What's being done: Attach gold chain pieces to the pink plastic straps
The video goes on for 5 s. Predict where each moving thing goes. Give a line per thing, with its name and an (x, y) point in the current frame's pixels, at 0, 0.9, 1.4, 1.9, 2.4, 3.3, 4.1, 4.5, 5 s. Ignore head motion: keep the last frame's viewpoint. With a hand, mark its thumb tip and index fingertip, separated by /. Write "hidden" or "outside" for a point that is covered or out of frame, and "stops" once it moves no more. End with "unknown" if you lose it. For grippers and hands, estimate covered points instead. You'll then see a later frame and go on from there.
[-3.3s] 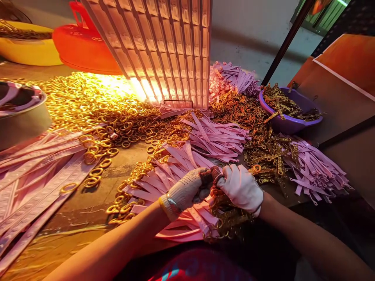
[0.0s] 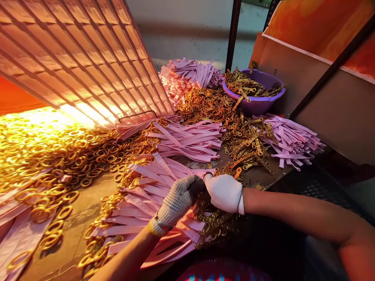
pink plastic strap: (170, 173) (167, 169) (169, 172) (169, 173) (174, 159) hidden hidden hidden hidden
gold chain piece: hidden hidden hidden hidden (237, 156) (211, 167) (207, 215) (210, 165) (215, 159)
left hand: (203, 182)/(203, 191) (202, 178)/(199, 188) (206, 181)/(205, 188) (200, 187)/(203, 190) (199, 190)/(203, 184) (197, 166)/(200, 174) (188, 159)/(184, 167) (205, 164)/(200, 173) (199, 162)/(200, 166)
right hand: (213, 190)/(209, 182) (214, 185)/(209, 178) (215, 180)/(211, 177) (212, 188)/(209, 184) (240, 159)/(239, 159) (214, 167)/(208, 163) (213, 215)/(214, 208) (213, 173)/(211, 166) (214, 163)/(216, 164)

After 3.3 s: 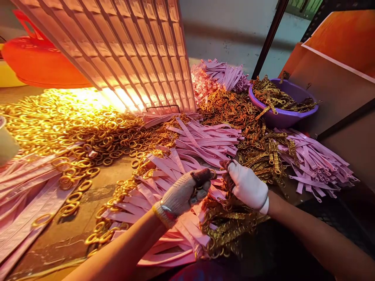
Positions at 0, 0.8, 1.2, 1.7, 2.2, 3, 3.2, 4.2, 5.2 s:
gold chain piece: (226, 176) (213, 228) (226, 175) (230, 168) (223, 179) (225, 167) (222, 169) (215, 172) (214, 174)
pink plastic strap: hidden hidden hidden hidden hidden (184, 161) (184, 162) (176, 169) (179, 169)
left hand: (212, 172)/(213, 181) (207, 165)/(201, 172) (222, 173)/(215, 181) (214, 167)/(213, 171) unknown
right hand: (228, 176)/(222, 170) (219, 230)/(222, 222) (227, 184)/(225, 175) (228, 172)/(230, 173) (229, 185)/(226, 186) (230, 178)/(222, 172) (228, 177)/(221, 172) (220, 179)/(216, 175) (222, 180)/(217, 175)

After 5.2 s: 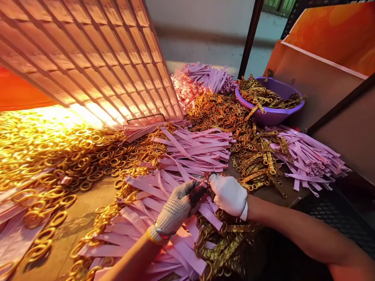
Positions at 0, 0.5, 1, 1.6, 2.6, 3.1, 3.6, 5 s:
gold chain piece: hidden hidden (264, 151) (206, 178) (204, 199) (204, 224) hidden (212, 192)
pink plastic strap: hidden hidden hidden hidden hidden hidden (184, 174) (174, 184)
left hand: (205, 185)/(203, 196) (200, 194)/(198, 196) (181, 171)/(194, 178) (202, 185)/(199, 184) (202, 195)/(197, 211) (201, 203)/(194, 214) (211, 177)/(213, 176) (207, 197)/(202, 208)
right hand: (216, 190)/(211, 184) (213, 204)/(210, 198) (268, 151)/(266, 149) (196, 185)/(197, 180) (203, 208)/(198, 197) (202, 237)/(208, 219) unknown

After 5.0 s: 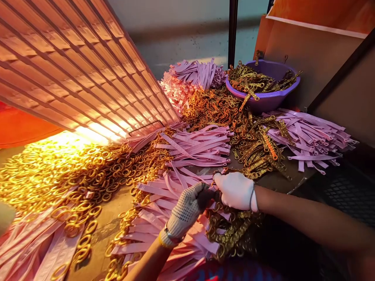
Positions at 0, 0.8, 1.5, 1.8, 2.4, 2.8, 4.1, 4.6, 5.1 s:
gold chain piece: hidden (263, 137) (215, 169) (211, 187) (236, 148) hidden (219, 178) (221, 187) (228, 183)
pink plastic strap: hidden hidden hidden hidden hidden (193, 162) (177, 184) (182, 187) (198, 206)
left hand: (212, 191)/(209, 201) (199, 180)/(204, 179) (201, 183)/(202, 191) (211, 187)/(206, 197) (221, 160)/(222, 161) (226, 167)/(227, 162) (219, 181)/(218, 187) (219, 184)/(219, 192) (204, 159)/(206, 156)
right hand: (224, 193)/(220, 185) (261, 134)/(263, 131) (210, 181)/(208, 175) (217, 189)/(212, 189) (232, 150)/(231, 154) unknown

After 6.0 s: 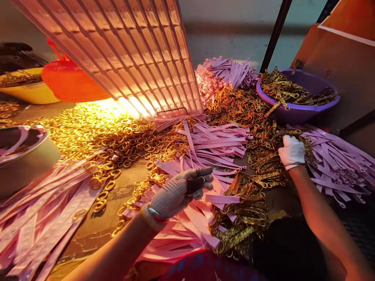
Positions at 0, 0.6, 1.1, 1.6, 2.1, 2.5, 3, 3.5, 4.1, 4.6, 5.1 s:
gold chain piece: (281, 144) (227, 170) (227, 178) (223, 180) (227, 163) (245, 157) (254, 154) (234, 171) (232, 173) (231, 176) (234, 178)
pink plastic strap: hidden hidden hidden hidden hidden (203, 159) (204, 161) (200, 158) (202, 163) (198, 167) (195, 170)
left hand: (207, 184)/(212, 172) (217, 168)/(222, 164) (223, 180)/(222, 184) (225, 170)/(218, 177) (222, 156)/(217, 162) (207, 169)/(210, 169) (209, 170)/(206, 169) (229, 163)/(220, 173) (234, 170)/(224, 178) (236, 184)/(232, 185) (228, 179)/(228, 183)
right hand: (285, 147)/(284, 144) (229, 181)/(223, 174) (228, 185)/(231, 186) (226, 179)/(229, 178) (226, 171)/(226, 173) (240, 160)/(236, 162) (248, 155)/(242, 154) (238, 178)/(232, 174) (237, 177)/(233, 174) (239, 178)/(236, 175) (238, 186)/(233, 178)

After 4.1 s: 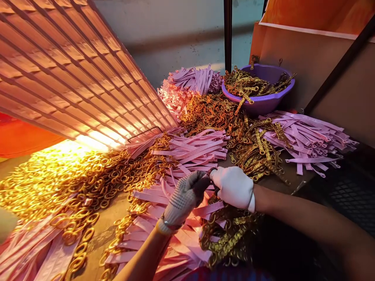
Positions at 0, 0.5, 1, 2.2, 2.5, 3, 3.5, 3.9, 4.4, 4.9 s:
pink plastic strap: (177, 180) (176, 185) (175, 188) hidden hidden hidden hidden hidden hidden hidden
gold chain piece: hidden hidden hidden hidden (259, 143) (198, 177) (205, 178) (214, 167) (222, 159) (228, 152)
left hand: (210, 177)/(204, 187) (218, 189)/(215, 192) (210, 187)/(212, 190) (170, 182)/(172, 180) (170, 168)/(190, 173) (189, 182)/(191, 172) (201, 177)/(203, 168) (212, 161)/(212, 152) (226, 166)/(225, 164) (223, 156)/(222, 159)
right hand: (218, 181)/(215, 179) (222, 181)/(219, 180) (223, 190)/(217, 183) (256, 163)/(245, 158) (266, 150)/(256, 147) (206, 188)/(198, 182) (215, 187)/(206, 182) (218, 176)/(217, 170) unknown

